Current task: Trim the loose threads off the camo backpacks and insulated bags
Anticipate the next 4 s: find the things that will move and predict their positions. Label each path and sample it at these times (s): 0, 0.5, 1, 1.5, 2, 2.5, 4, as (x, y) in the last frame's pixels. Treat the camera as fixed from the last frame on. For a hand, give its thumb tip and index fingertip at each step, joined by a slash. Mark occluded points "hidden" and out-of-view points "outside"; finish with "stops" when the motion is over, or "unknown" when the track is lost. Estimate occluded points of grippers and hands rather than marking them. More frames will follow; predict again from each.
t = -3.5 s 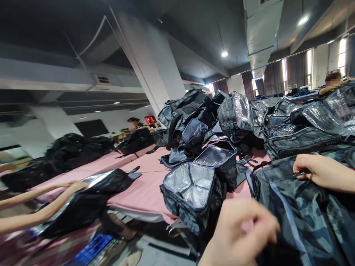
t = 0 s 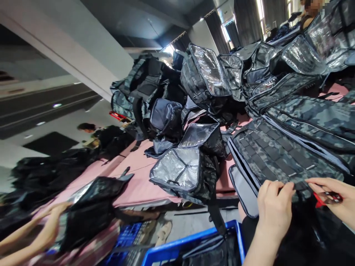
camo backpack with webbing: (294, 166) (289, 170) (287, 169) (286, 168) (287, 168) (292, 170) (297, 167)
red-handled thread snips: (327, 197) (319, 202) (312, 191) (301, 192) (303, 193) (313, 201) (339, 207)
left hand: (290, 191)/(292, 182) (259, 182)/(262, 186) (269, 190)/(268, 189) (272, 192)/(274, 190) (272, 193)/(274, 193) (284, 208)/(293, 204) (278, 192)/(281, 204)
right hand: (316, 191)/(307, 185) (312, 194)/(305, 189) (303, 192)/(297, 183) (295, 194)/(289, 185) (296, 195)/(291, 186) (297, 203)/(295, 195) (323, 206)/(318, 194)

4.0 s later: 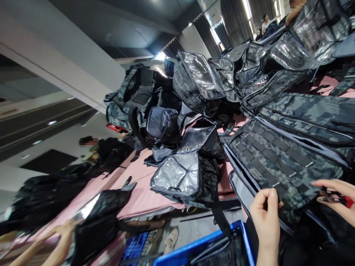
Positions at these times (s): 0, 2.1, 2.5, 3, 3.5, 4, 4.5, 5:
camo backpack with webbing: (291, 163) (271, 184) (259, 193) (261, 196) (262, 197) (264, 196) (267, 194) (268, 194)
red-handled thread snips: (334, 197) hidden (252, 172) (254, 177) (253, 177) (257, 173) (261, 173) (258, 167)
left hand: (274, 189)/(279, 200) (217, 172)/(224, 184) (222, 186)/(231, 190) (229, 188)/(238, 191) (230, 188)/(240, 187) (235, 188)/(242, 186) (249, 188)/(252, 181) (243, 186)/(240, 180)

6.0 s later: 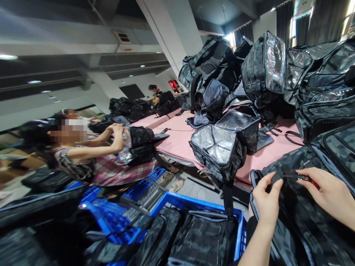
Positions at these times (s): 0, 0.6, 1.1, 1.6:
camo backpack with webbing: (311, 207) (311, 207) (312, 208) (315, 213)

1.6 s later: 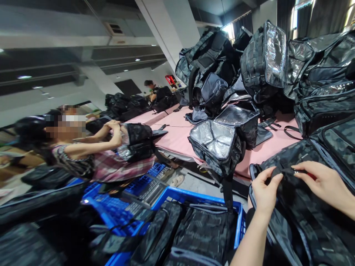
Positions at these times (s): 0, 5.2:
camo backpack with webbing: (311, 203) outside
red-handled thread snips: (302, 172) outside
left hand: (280, 174)/(277, 168) (339, 133)/(335, 143)
right hand: (297, 173)/(294, 168) outside

